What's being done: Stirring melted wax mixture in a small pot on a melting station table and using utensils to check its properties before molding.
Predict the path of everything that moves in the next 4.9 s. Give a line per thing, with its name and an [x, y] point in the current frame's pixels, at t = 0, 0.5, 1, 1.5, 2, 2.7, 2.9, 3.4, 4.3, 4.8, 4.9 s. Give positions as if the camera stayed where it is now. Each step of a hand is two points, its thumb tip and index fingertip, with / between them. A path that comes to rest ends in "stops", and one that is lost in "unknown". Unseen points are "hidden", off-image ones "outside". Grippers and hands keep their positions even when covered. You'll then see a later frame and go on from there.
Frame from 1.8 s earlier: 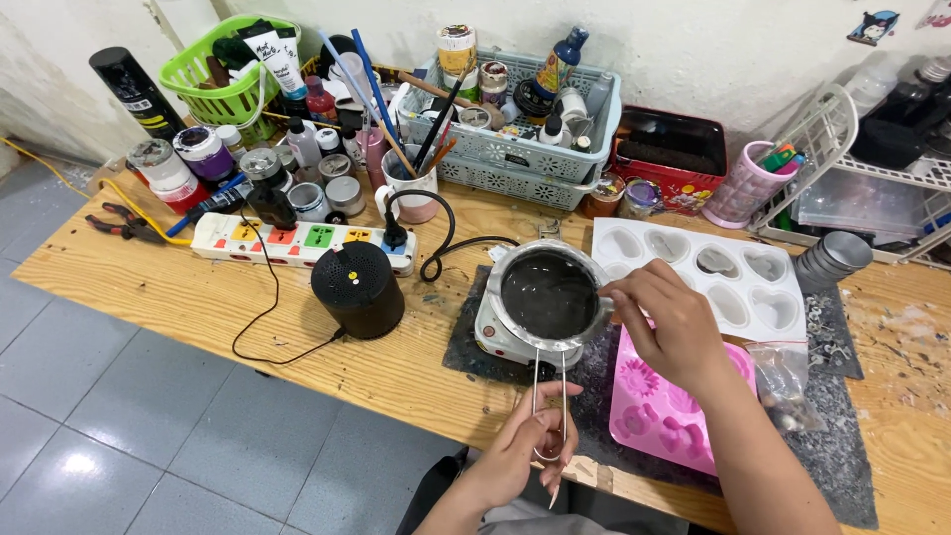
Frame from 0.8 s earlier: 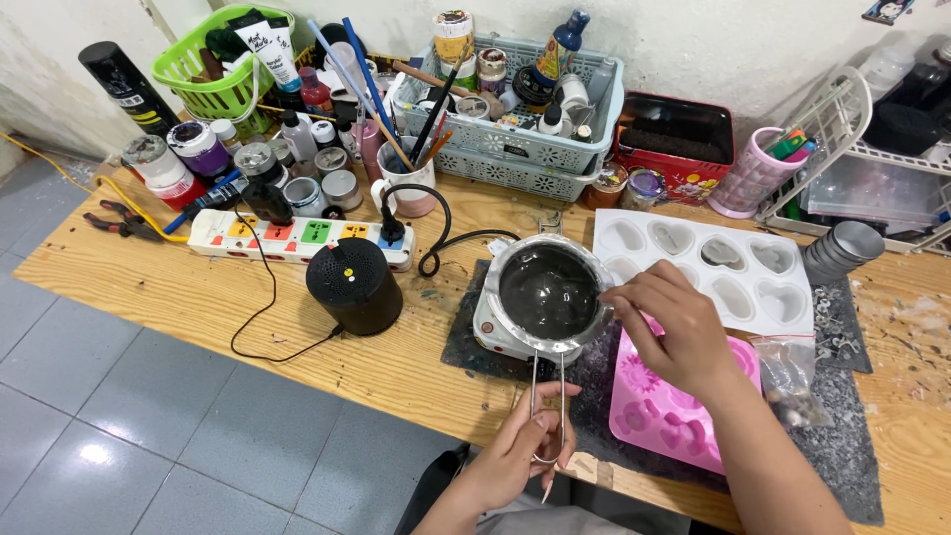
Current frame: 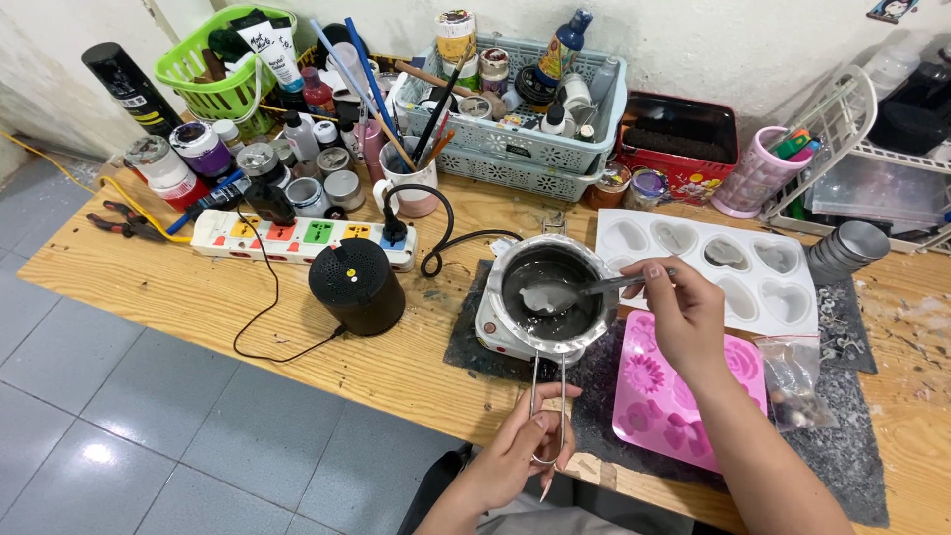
metal spoon: [588, 288] [584, 300] [596, 311] [588, 307] [595, 294] [580, 304] [598, 300] [595, 323] [607, 323] [591, 314] [603, 301]
right hand: [649, 268]/[628, 271] [610, 318]/[603, 307] [618, 312]/[609, 305] [642, 295]/[622, 294] [610, 324]/[608, 307] [599, 330]/[594, 312] [631, 319]/[626, 311] [625, 314]/[611, 313] [631, 316]/[620, 315] [655, 304]/[631, 305] [663, 305]/[645, 300]

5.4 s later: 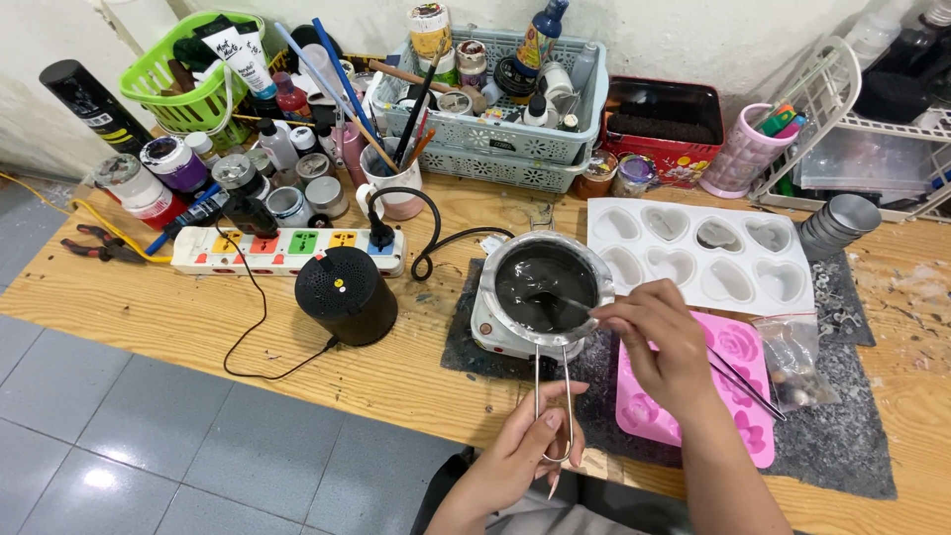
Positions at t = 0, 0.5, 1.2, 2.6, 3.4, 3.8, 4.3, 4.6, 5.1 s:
metal spoon: [576, 306] [594, 318] [595, 300] [589, 312] [599, 282] [581, 312] [595, 302] [585, 321] [587, 329]
left hand: [555, 408]/[583, 391] [560, 418]/[585, 395] [559, 415]/[585, 398] [560, 420]/[585, 399] [561, 418]/[585, 398] [561, 417]/[586, 394] [566, 416]/[591, 419] [559, 388]/[588, 413] [558, 397]/[581, 423]
right hand: [607, 319]/[601, 309] [612, 323]/[608, 320] [657, 300]/[640, 297] [620, 324]/[614, 322] [641, 303]/[631, 296] [614, 325]/[610, 313] [615, 312]/[613, 305] [616, 313]/[601, 313] [639, 320]/[620, 319]

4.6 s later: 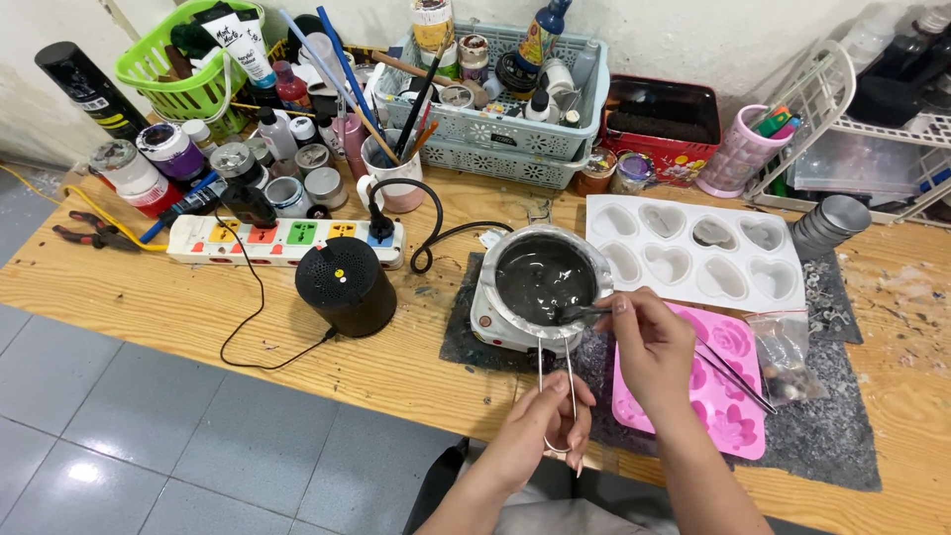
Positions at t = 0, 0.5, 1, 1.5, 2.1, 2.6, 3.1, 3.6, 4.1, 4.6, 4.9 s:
metal spoon: [585, 311] [588, 317] [593, 300] [599, 291] [600, 284] [603, 281] [606, 276] [606, 265] [596, 297] [603, 283] [607, 278]
right hand: [617, 302]/[602, 303] [640, 309]/[621, 309] [629, 288]/[616, 288] [644, 268]/[628, 272] [641, 262]/[625, 266] [644, 261]/[628, 263] [652, 259]/[634, 260] [646, 272]/[639, 269] [637, 282]/[619, 283] [663, 272]/[644, 270] [646, 284]/[639, 279]

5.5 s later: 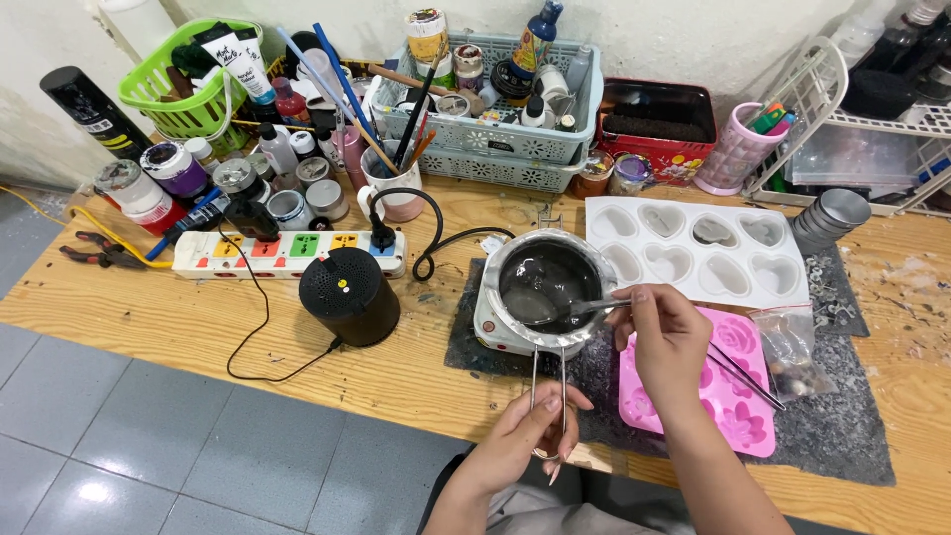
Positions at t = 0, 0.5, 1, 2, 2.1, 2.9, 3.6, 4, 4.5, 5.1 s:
metal spoon: [582, 308] [607, 274] [591, 324] [576, 307] [594, 297] [581, 303] [601, 297] [606, 288] [608, 280] [603, 287]
left hand: [554, 392]/[583, 409] [549, 400]/[573, 418] [554, 403]/[576, 417] [549, 397]/[575, 413] [549, 398]/[576, 413] [552, 399]/[579, 412] [554, 400]/[585, 406] [556, 405]/[586, 403] [559, 414]/[587, 408] [559, 416]/[592, 419]
right hand: [638, 290]/[618, 294] [646, 290]/[640, 285] [630, 320]/[612, 321] [622, 323]/[614, 317] [629, 324]/[629, 320] [641, 300]/[622, 297] [640, 279]/[628, 280] [647, 266]/[630, 268] [648, 256]/[632, 262] [667, 257]/[645, 264]

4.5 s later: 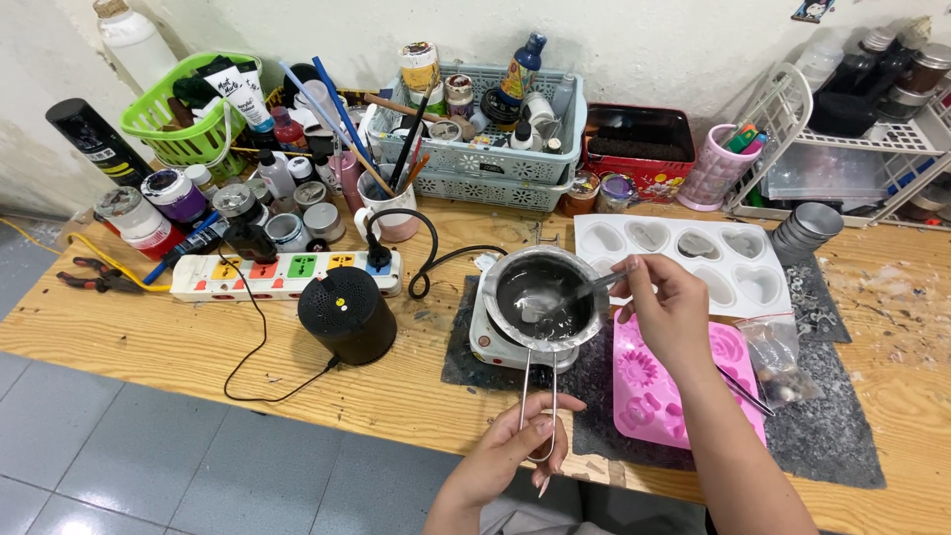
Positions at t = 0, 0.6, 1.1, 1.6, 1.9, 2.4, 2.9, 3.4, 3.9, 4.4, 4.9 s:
metal spoon: [593, 287] [589, 294] [607, 286] [595, 315] [587, 305] [588, 294] [594, 290] [588, 308] [587, 300] [604, 286] [588, 307]
right hand: [629, 263]/[615, 269] [647, 263]/[628, 271] [644, 300]/[644, 300] [618, 300]/[610, 303] [629, 282]/[612, 289] [647, 277]/[630, 279] [625, 306]/[629, 307] [630, 290]/[614, 293] [646, 278]/[627, 285] [634, 286]/[629, 285] [643, 277]/[626, 283]

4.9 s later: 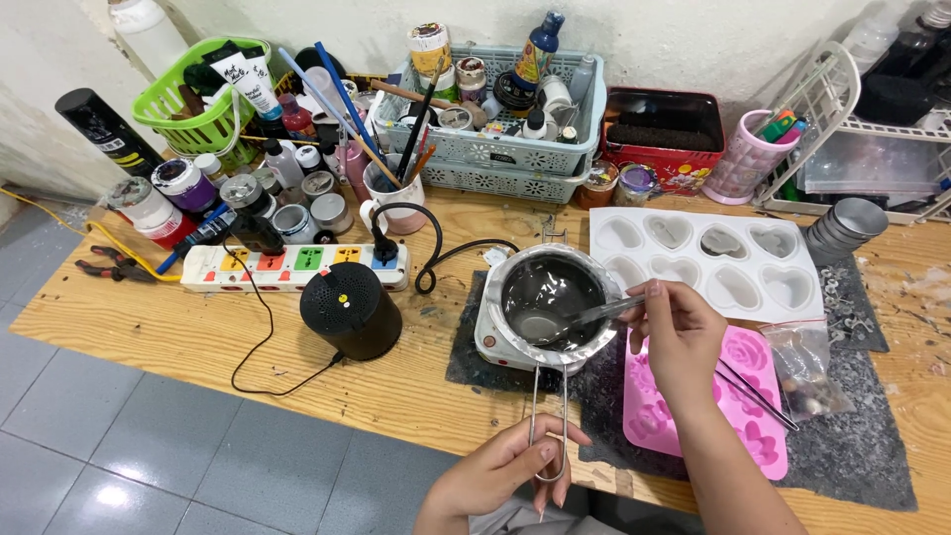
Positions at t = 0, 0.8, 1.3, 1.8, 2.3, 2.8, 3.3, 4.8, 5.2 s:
right hand: [652, 285]/[633, 291] [647, 298]/[629, 303] [643, 295]/[625, 297] [654, 286]/[632, 290] [638, 305]/[623, 307] [659, 282]/[637, 288] [638, 291]/[627, 290] [649, 292]/[629, 300] [653, 291]/[637, 293]

